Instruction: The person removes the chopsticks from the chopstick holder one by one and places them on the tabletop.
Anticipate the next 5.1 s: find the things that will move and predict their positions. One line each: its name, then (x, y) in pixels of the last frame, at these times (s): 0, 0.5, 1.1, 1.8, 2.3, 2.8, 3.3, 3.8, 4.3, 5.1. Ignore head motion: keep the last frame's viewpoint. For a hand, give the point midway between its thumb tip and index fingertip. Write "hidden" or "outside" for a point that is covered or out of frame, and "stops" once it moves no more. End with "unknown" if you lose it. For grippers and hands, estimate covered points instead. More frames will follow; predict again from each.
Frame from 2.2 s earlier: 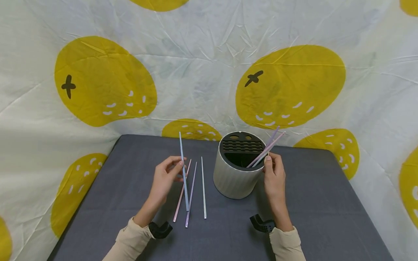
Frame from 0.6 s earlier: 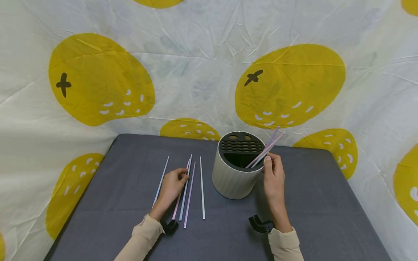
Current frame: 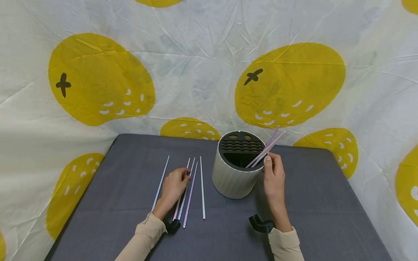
purple chopstick: (266, 146) (266, 146) (266, 146) (266, 146) (266, 145) (265, 146) (258, 143) (239, 132) (192, 119) (178, 167)
left hand: (194, 175) (194, 174) (216, 160) (258, 150) (271, 151) (268, 152) (264, 148) (248, 132) (202, 120) (185, 154)

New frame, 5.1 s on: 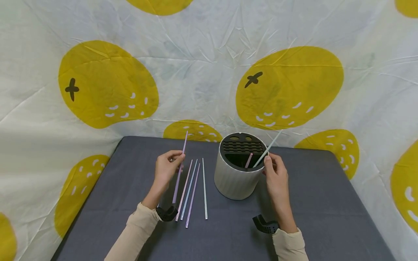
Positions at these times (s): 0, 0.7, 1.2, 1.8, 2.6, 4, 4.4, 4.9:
purple chopstick: (180, 167) (179, 182) (179, 184) stops
pink chopstick: (249, 160) (249, 160) (249, 160) (249, 160) (249, 160) (201, 128) (186, 134) (182, 163)
left hand: (188, 154) (187, 171) (187, 172) (188, 169) (241, 162) (206, 125) (190, 125) (188, 151)

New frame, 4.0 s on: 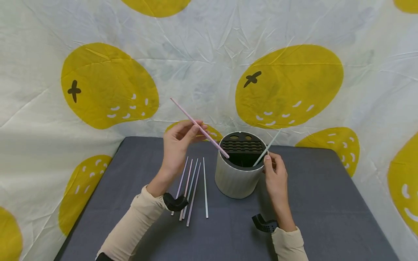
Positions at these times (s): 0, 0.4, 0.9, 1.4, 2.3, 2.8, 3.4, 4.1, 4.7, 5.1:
pink chopstick: (200, 128) (186, 134) (182, 162) (179, 174) (171, 178) stops
left hand: (205, 125) (190, 125) (188, 151) (185, 163) (178, 167) (179, 167) (205, 156) (246, 149) (265, 158) (267, 159)

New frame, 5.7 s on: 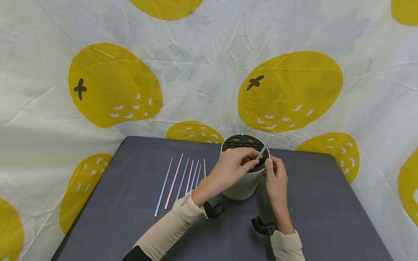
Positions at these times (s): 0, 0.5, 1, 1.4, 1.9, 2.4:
pale green chopstick: (261, 153) (237, 138) (201, 148) (180, 155) (159, 173) (157, 180)
left hand: (265, 161) (246, 139) (206, 135) (185, 145) (165, 163) (163, 170)

